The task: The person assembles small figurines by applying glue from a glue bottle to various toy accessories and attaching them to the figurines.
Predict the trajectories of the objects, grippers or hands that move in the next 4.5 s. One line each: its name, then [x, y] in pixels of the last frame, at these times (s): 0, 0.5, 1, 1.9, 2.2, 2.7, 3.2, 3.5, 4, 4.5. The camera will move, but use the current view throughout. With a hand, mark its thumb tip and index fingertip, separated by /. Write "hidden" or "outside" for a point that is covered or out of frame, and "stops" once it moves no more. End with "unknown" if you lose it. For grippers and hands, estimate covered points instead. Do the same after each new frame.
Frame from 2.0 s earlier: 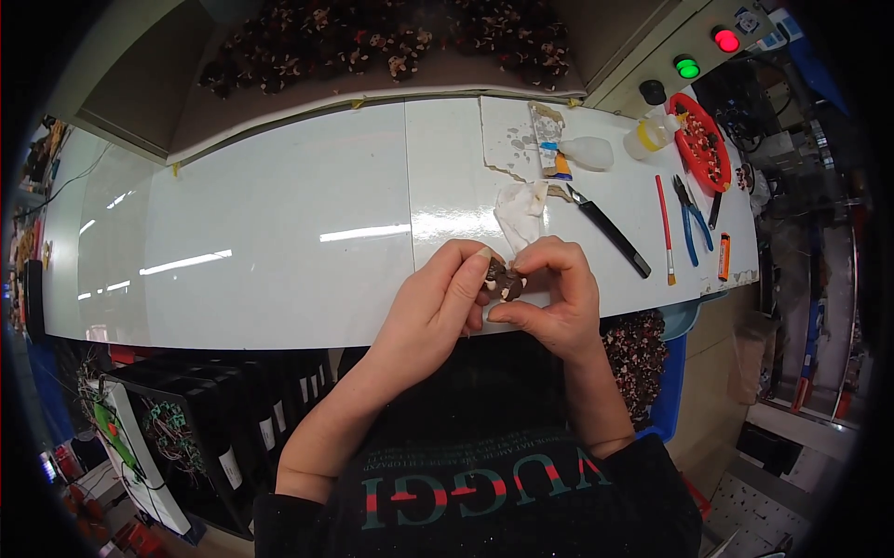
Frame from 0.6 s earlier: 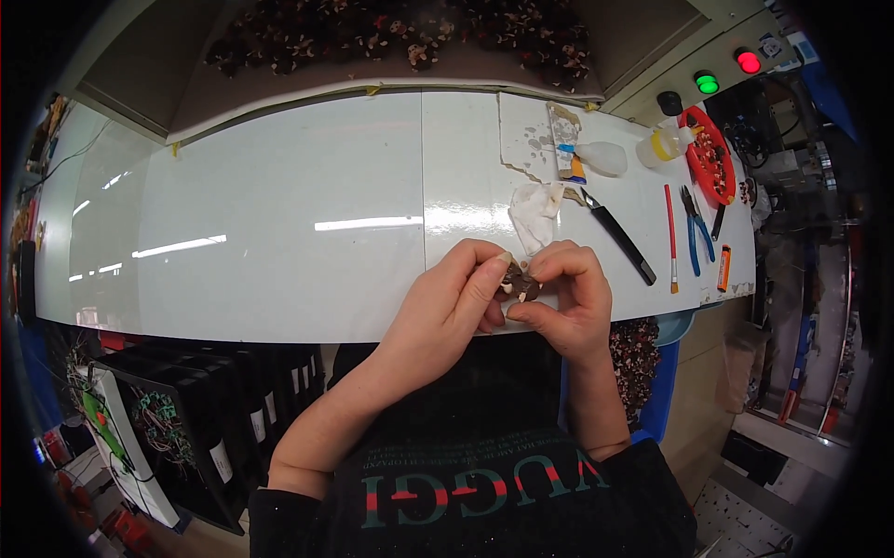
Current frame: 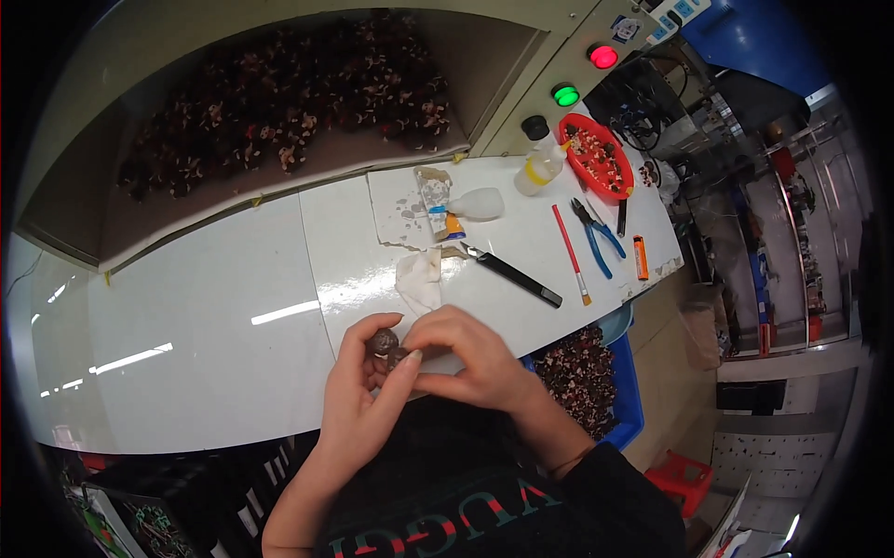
small brown-haired doll figurine: [387, 349] [369, 352] [363, 361] [365, 363] [363, 368] [361, 369] [378, 366] [381, 361] stops
white glue bottle with blue nozzle: [476, 205] [471, 202] [511, 281] [497, 326] [509, 255] [468, 210] stops
left hand: [415, 362]/[394, 319] [391, 370]/[370, 328] [387, 385]/[366, 340] [390, 385]/[368, 342] [384, 389]/[364, 346] [390, 391]/[366, 360] [405, 383]/[374, 353] [405, 378]/[372, 348] [369, 391]/[339, 361] outside/[349, 546]
right hand: [410, 384]/[412, 346] [454, 221]/[458, 196] [448, 324]/[454, 284] [442, 374]/[440, 334] [450, 300]/[452, 277] [417, 352]/[406, 311] [364, 381]/[379, 351] [363, 375]/[383, 345] stops

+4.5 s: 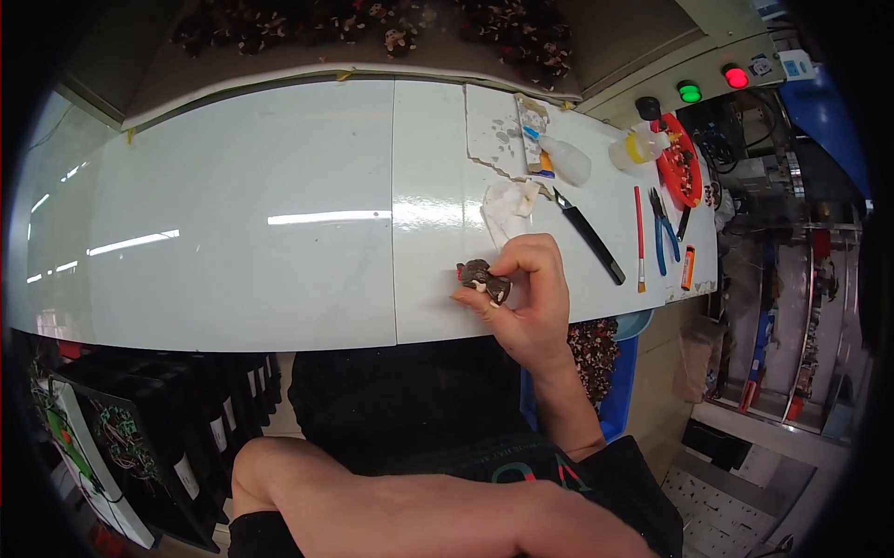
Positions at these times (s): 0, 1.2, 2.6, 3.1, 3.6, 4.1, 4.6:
small brown-haired doll figurine: [483, 280] [489, 283] hidden [523, 282] stops
left hand: outside/[669, 556] outside outside outside outside outside outside

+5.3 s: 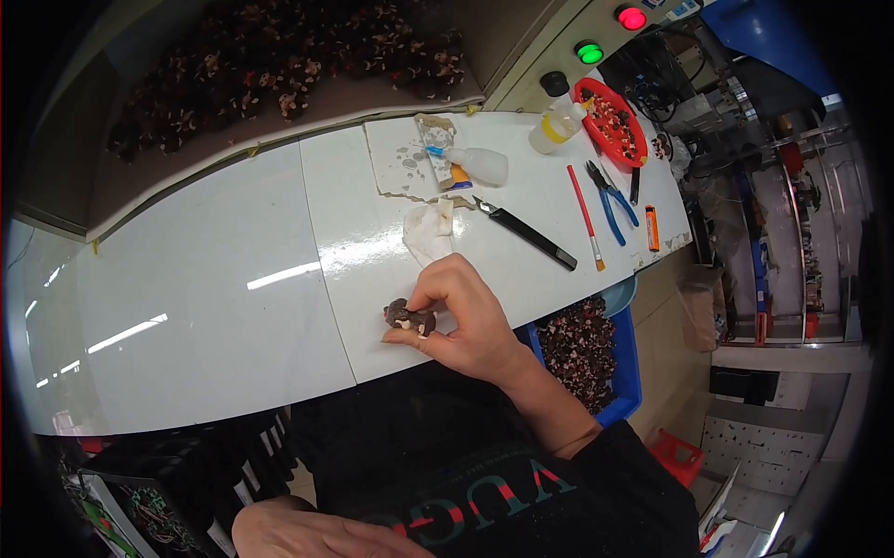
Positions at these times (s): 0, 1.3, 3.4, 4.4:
left hand: outside outside outside [365, 379]/[343, 297]

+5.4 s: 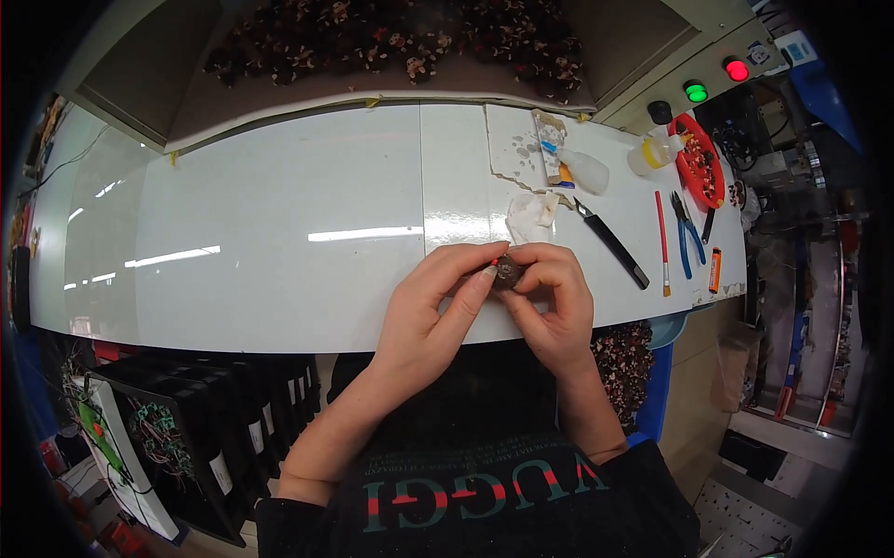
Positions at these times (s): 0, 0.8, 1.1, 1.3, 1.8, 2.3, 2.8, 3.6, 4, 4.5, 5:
small brown-haired doll figurine: hidden hidden hidden hidden hidden hidden [522, 106] [539, 281] [531, 287] [525, 289] [521, 287]
left hand: [481, 279]/[497, 247] [484, 292]/[496, 245] [482, 293]/[493, 247] [490, 292]/[497, 239] [417, 240]/[432, 166] outside [503, 126]/[522, 79] [525, 288]/[527, 238] [516, 299]/[522, 243] [507, 302]/[519, 245] [507, 303]/[508, 240]
right hand: [501, 290]/[521, 281] [499, 305]/[528, 291] [492, 305]/[518, 294] [495, 300]/[525, 283] [683, 349]/[702, 324] [550, 284]/[567, 277] [572, 280]/[588, 244] [533, 307]/[559, 277] [525, 304]/[546, 282] [517, 308]/[542, 289] [507, 314]/[544, 277]

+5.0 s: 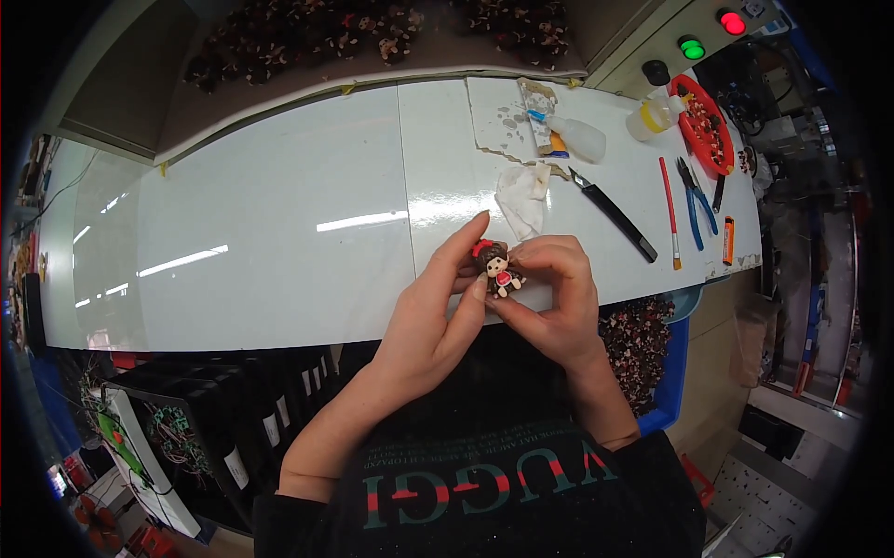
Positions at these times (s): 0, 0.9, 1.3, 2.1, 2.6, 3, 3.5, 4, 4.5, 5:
small brown-haired doll figurine: [497, 268] [487, 265] [484, 273] [496, 266] [468, 294] [468, 327] [469, 368] [469, 407] [421, 300] [402, 304]
left hand: [482, 286]/[480, 217] [465, 272]/[481, 230] [463, 273]/[477, 226] [468, 268]/[488, 230] [439, 254]/[473, 242] [440, 266]/[473, 253] [448, 284]/[444, 260] [470, 421]/[478, 374] [403, 279]/[413, 246] [376, 284]/[394, 251]
right hand: [488, 298]/[522, 256] [482, 295]/[500, 280] [485, 294]/[488, 292] [489, 290]/[502, 285] [599, 148]/[609, 119] [474, 389]/[472, 298] [477, 286]/[485, 252] [551, 398]/[547, 382] [489, 424]/[477, 414] [470, 383]/[465, 370]

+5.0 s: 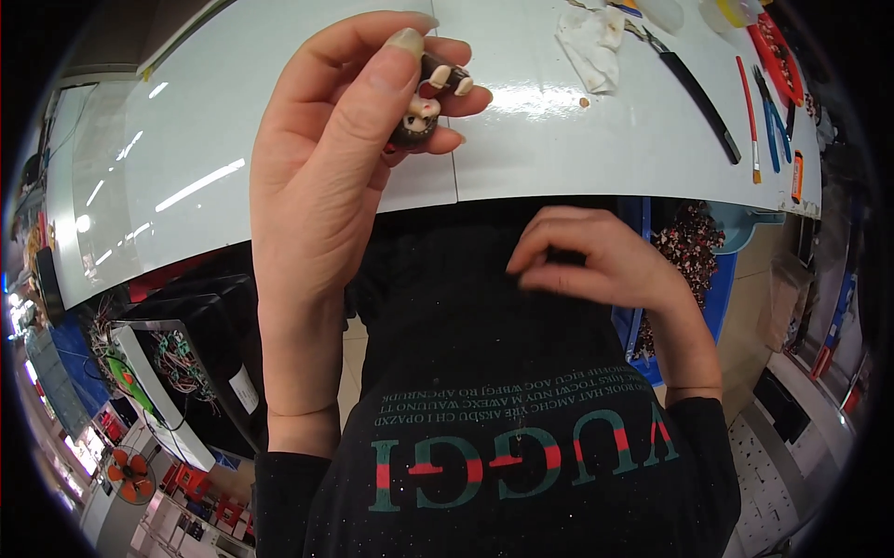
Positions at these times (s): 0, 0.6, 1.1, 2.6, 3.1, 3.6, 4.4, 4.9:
small brown-haired doll figurine: [426, 100] [364, 103] [333, 65] hidden hidden hidden hidden hidden
left hand: [373, 46]/[413, 21] [292, 70]/[337, 40] [307, 80]/[323, 48] [381, 382]/[389, 362] [365, 375]/[381, 380] [354, 369]/[375, 376] [367, 361]/[382, 375] [364, 352]/[380, 370]
right hand: [529, 271]/[522, 252] [490, 355]/[478, 341] [457, 349]/[438, 335] [422, 366]/[403, 358] [407, 381]/[398, 348] [394, 371]/[385, 349] [398, 371]/[388, 361] [396, 372]/[383, 368]

